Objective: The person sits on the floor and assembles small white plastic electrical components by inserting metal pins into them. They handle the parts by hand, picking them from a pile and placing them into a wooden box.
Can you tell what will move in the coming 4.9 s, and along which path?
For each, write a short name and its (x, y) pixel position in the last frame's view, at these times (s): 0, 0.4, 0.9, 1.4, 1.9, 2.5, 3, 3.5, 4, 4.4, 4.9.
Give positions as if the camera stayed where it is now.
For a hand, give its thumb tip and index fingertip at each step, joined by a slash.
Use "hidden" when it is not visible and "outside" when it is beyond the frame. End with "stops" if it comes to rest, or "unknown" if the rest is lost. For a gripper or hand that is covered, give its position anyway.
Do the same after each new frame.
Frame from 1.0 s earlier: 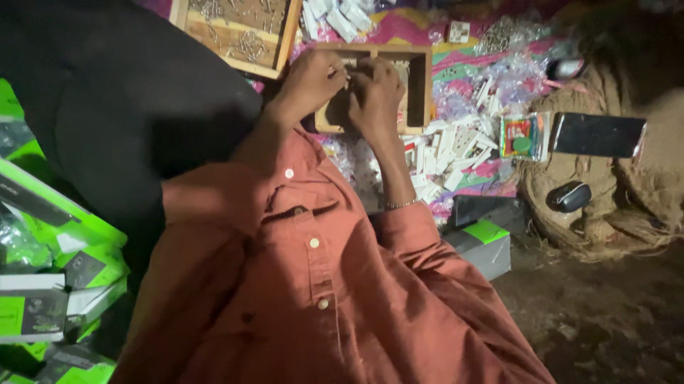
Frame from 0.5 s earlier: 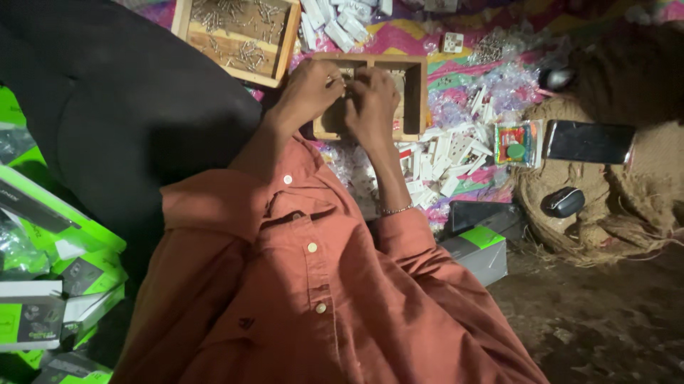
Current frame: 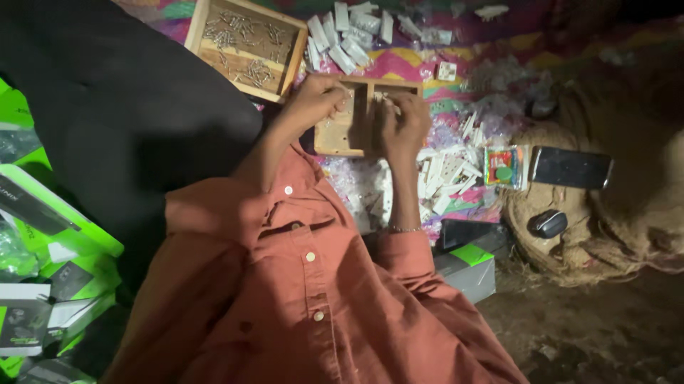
small metal pin part: (348, 98) (347, 101) (355, 91) (357, 91) (359, 90) (350, 91) (347, 83) (350, 87) (353, 83) (346, 79) (358, 83)
left hand: (344, 93)/(343, 101) (346, 98)/(354, 91) (352, 90)/(356, 89) (354, 90)/(356, 94) (358, 84)/(355, 92) (350, 90)/(348, 92) (345, 85)/(340, 87) (347, 85)/(345, 85) (354, 82)/(355, 86) (350, 72)/(361, 72) (357, 78)/(359, 84)
right hand: (388, 104)/(388, 98) (379, 99)/(382, 86) (353, 101)/(356, 102) (364, 93)/(362, 86) (362, 95)/(363, 87) (360, 98)/(361, 92) (355, 96)/(356, 87) (352, 97)/(355, 89) (384, 91)/(391, 85) (342, 93)/(349, 78) (359, 87)/(364, 81)

